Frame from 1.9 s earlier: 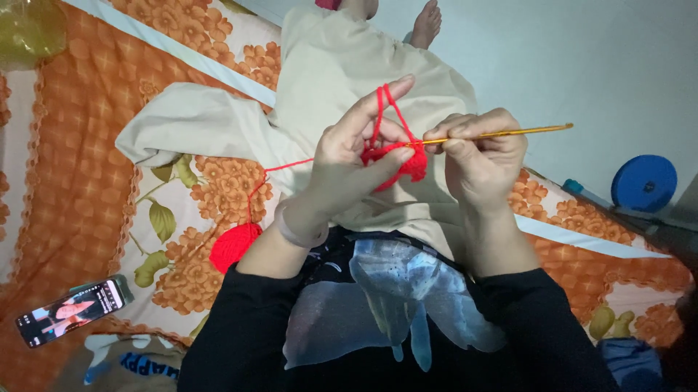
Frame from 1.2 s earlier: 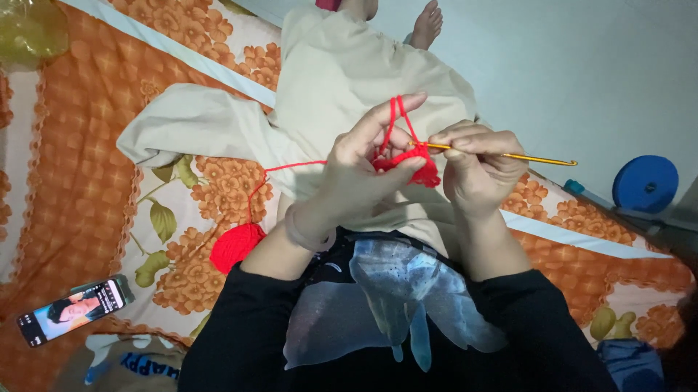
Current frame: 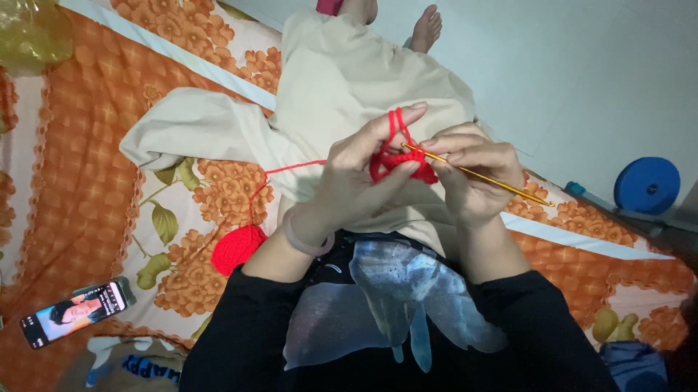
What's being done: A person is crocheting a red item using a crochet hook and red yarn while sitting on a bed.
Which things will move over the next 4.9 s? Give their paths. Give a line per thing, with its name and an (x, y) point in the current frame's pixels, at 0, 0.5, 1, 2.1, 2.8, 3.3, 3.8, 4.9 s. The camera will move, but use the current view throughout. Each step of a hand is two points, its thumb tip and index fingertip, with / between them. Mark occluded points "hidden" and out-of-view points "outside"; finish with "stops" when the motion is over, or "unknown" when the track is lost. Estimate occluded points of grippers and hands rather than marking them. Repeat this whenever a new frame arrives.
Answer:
gold crochet hook: (478, 175) (471, 153) (459, 124) (500, 170) (504, 145) (506, 151) (481, 115) (483, 125)
red crochet piece: (406, 164) (414, 139) (403, 141) (389, 166) (382, 173) (380, 173) (379, 172) (395, 167)
left hand: (416, 160)/(413, 111) (426, 131)/(418, 107) (415, 127)/(389, 80) (409, 154)/(397, 90) (405, 168)/(422, 113) (403, 164)/(420, 112) (404, 165)/(429, 121) (411, 152)/(407, 106)
right hand: (432, 160)/(452, 163) (435, 129)/(456, 140) (443, 117)/(454, 123) (446, 154)/(460, 157) (450, 150)/(463, 149) (447, 151)/(462, 152) (448, 131)/(459, 126) (459, 127)/(471, 128)

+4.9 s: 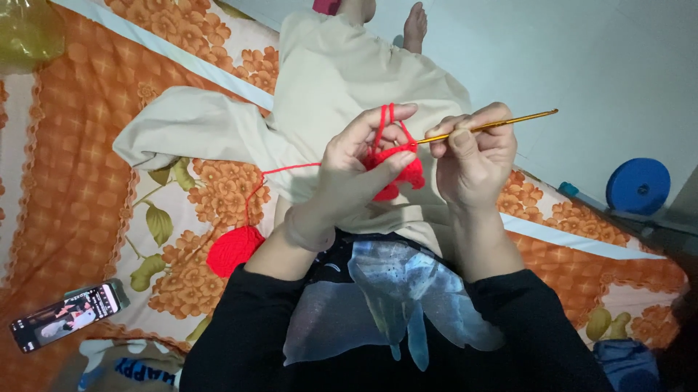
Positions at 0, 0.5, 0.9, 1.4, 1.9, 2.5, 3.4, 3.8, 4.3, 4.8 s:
gold crochet hook: (482, 127) (482, 135) (459, 126) (462, 127) (501, 136) (518, 171) (507, 170) (510, 175) (505, 176) (507, 157)
red crochet piece: (395, 169) (399, 169) (399, 167) (399, 169) (396, 176) (393, 178) (402, 175) (400, 176) (399, 177) (409, 173)
left hand: (411, 154)/(407, 108) (413, 153)/(416, 117) (414, 155)/(417, 117) (417, 157)/(420, 120) (415, 162)/(419, 125) (412, 163)/(417, 121) (414, 157)/(418, 110) (417, 157)/(417, 112) (417, 165)/(415, 112) (423, 164)/(418, 102)
right hand: (458, 129)/(469, 130) (445, 140)/(458, 141) (452, 127)/(453, 129) (455, 127)/(455, 130) (473, 144)/(479, 139) (463, 162)/(477, 165) (461, 159)/(469, 162) (467, 162)/(471, 163) (455, 164)/(461, 167) (471, 153)/(472, 152)

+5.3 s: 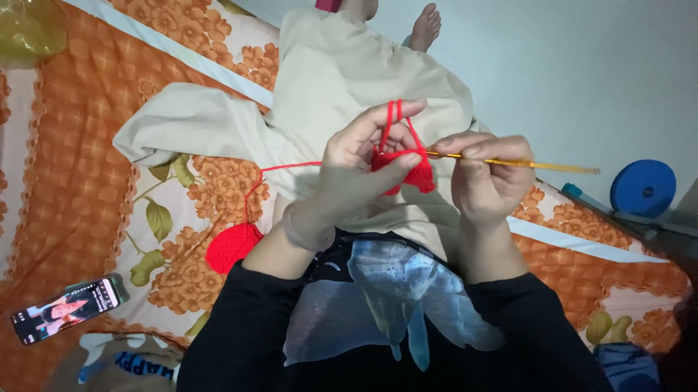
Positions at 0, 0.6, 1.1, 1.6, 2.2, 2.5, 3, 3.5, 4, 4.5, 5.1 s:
gold crochet hook: (508, 162) (491, 152) (487, 156) (480, 147) (508, 178) (500, 169) (476, 159) (478, 160) (496, 160) (496, 160) (490, 154)
left hand: (426, 162)/(420, 105) (424, 149)/(421, 107) (418, 150)/(415, 104) (413, 148)/(406, 98) (418, 158)/(409, 104) (425, 158)/(418, 103) (429, 160)/(417, 94) (415, 160)/(426, 86) (425, 165)/(429, 92) (425, 160)/(433, 90) (413, 153)/(419, 88)
right hand: (471, 156)/(473, 157) (459, 151)/(461, 149) (463, 152)/(463, 148) (462, 146)/(461, 144) (467, 161)/(463, 166) (463, 162)/(464, 160) (446, 157)/(449, 153) (440, 149)/(448, 149) (452, 157)/(456, 154) (452, 154)/(454, 153) (451, 152)/(455, 147)

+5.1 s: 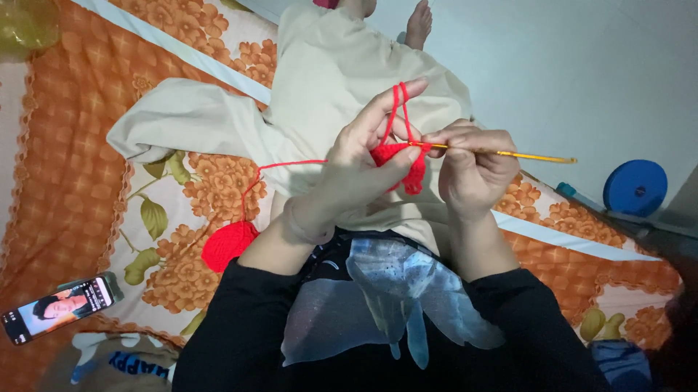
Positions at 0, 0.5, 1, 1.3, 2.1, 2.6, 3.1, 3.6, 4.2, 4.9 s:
gold crochet hook: (493, 151) (483, 135) (505, 132) (501, 143) (492, 173) (484, 188) (524, 188) (531, 185) (536, 203) (513, 169)
red crochet piece: (401, 163) (406, 161) (419, 166) (419, 164) (403, 176) (394, 184) (432, 186) (420, 187) (403, 191) (418, 174)
left hand: (416, 150)/(422, 84) (427, 157)/(420, 82) (379, 191)/(400, 125) (413, 166)/(381, 67) (408, 157)/(352, 62) (421, 178)/(400, 70) (459, 184)/(432, 76) (450, 177)/(425, 65) (426, 175)/(430, 73) (445, 168)/(422, 77)
right hand: (454, 149)/(457, 144) (463, 140)/(462, 138) (487, 136)/(485, 134) (471, 144)/(472, 140) (459, 164)/(465, 156) (453, 181)/(459, 173) (488, 180)/(489, 175) (492, 179)/(494, 172) (500, 197)/(479, 186) (479, 166)/(464, 158)

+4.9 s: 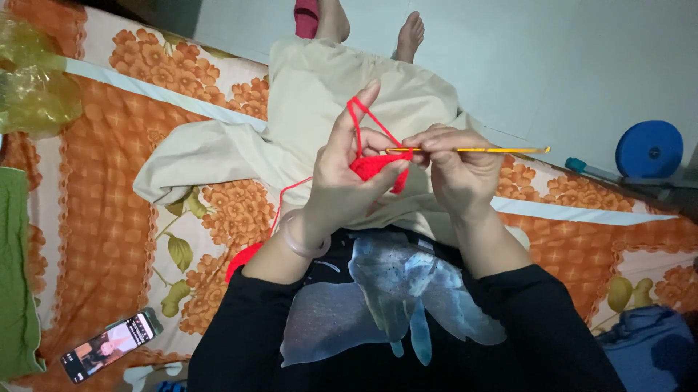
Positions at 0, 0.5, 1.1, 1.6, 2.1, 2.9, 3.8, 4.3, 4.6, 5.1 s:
gold crochet hook: (469, 150) (485, 135) (480, 130) (500, 158) (470, 202) (481, 186) (448, 182) (462, 175) (478, 182) (501, 161)
red crochet piece: (383, 169) (386, 170) (381, 169) (378, 168) (393, 162) (398, 172) (400, 160) (398, 173) (388, 173) (378, 164)
left hand: (404, 160)/(369, 86) (395, 160)/(369, 88) (398, 160)/(368, 90) (394, 158)/(372, 92) (402, 154)/(350, 90) (405, 155)/(357, 83) (406, 151)/(342, 96) (404, 154)/(365, 79) (398, 153)/(367, 74) (401, 158)/(379, 79)
right hand: (438, 153)/(425, 148) (458, 141)/(446, 140) (458, 138)/(447, 137) (457, 154)/(446, 156) (445, 173)/(433, 164) (492, 191)/(444, 167) (440, 165)/(428, 155) (442, 165)/(436, 163) (458, 169)/(437, 166) (460, 159)/(446, 156)

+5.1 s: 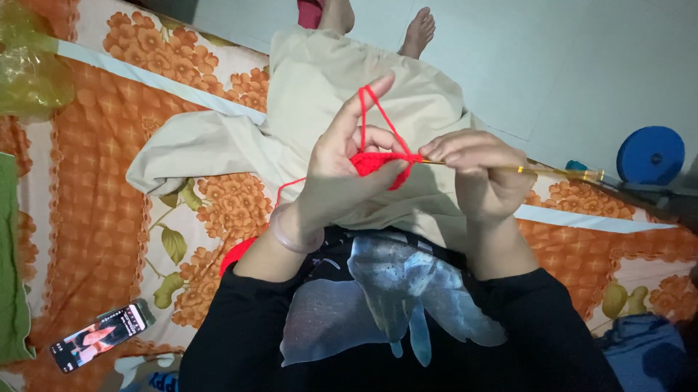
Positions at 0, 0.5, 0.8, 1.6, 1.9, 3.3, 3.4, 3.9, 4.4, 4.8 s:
gold crochet hook: (510, 169) (477, 138) (482, 153) (473, 160) (467, 165) (455, 132) (461, 137) (489, 159) (499, 147) (472, 142)
red crochet piece: (383, 167) (387, 165) (393, 165) (388, 165) (388, 159) (376, 150) (374, 151) (376, 165) (378, 178) (380, 170)
left hand: (407, 162)/(387, 78) (412, 160)/(394, 83) (412, 160)/(396, 93) (412, 151)/(395, 105) (407, 140)/(398, 118) (400, 133)/(377, 94) (401, 135)/(374, 90) (406, 149)/(384, 88) (397, 166)/(400, 104) (407, 163)/(409, 116)
right hand: (468, 165)/(453, 161) (453, 145)/(442, 142) (455, 150)/(447, 147) (439, 152)/(442, 148) (431, 147)/(436, 146) (444, 125)/(438, 121) (446, 132)/(444, 126) (458, 152)/(448, 147) (472, 150)/(456, 150) (453, 148)/(444, 151)

